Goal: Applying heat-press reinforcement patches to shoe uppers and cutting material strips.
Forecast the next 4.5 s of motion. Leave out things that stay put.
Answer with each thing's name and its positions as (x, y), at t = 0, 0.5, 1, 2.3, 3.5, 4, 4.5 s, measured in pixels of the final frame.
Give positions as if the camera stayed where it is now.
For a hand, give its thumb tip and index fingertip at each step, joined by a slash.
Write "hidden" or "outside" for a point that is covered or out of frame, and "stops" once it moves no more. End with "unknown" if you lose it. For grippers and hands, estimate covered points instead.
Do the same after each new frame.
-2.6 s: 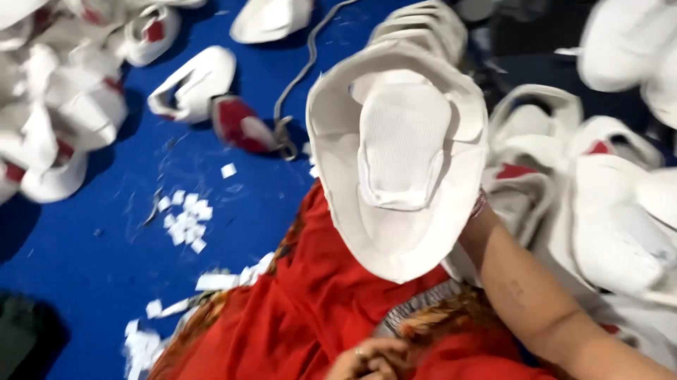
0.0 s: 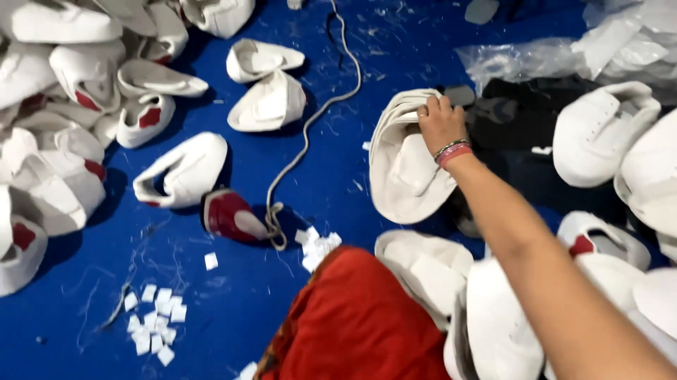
white shoe upper: (425, 269) (425, 269) (434, 266) (251, 327) (262, 318) (254, 327) (254, 330)
small white square patch: hidden hidden hidden hidden (273, 267) (236, 290) (237, 293)
right hand: (425, 120)/(424, 117) (425, 159)/(422, 147) (447, 244)/(452, 233) (256, 360)/(243, 357) (277, 259)/(276, 259) (241, 285)/(232, 285) (240, 287)/(229, 279)

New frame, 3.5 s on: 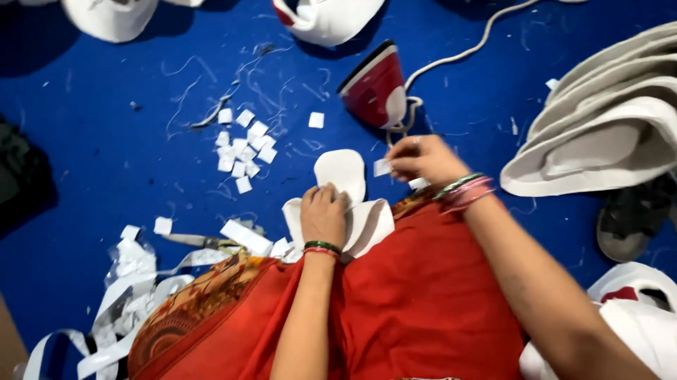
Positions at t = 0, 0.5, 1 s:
small white square patch: (382, 167) (327, 165) (326, 168)
left hand: (340, 202)/(343, 195) (335, 207)/(338, 203) (331, 203)/(323, 174)
right hand: (392, 161)/(389, 160) (335, 163)/(325, 158) (333, 164)/(325, 150)

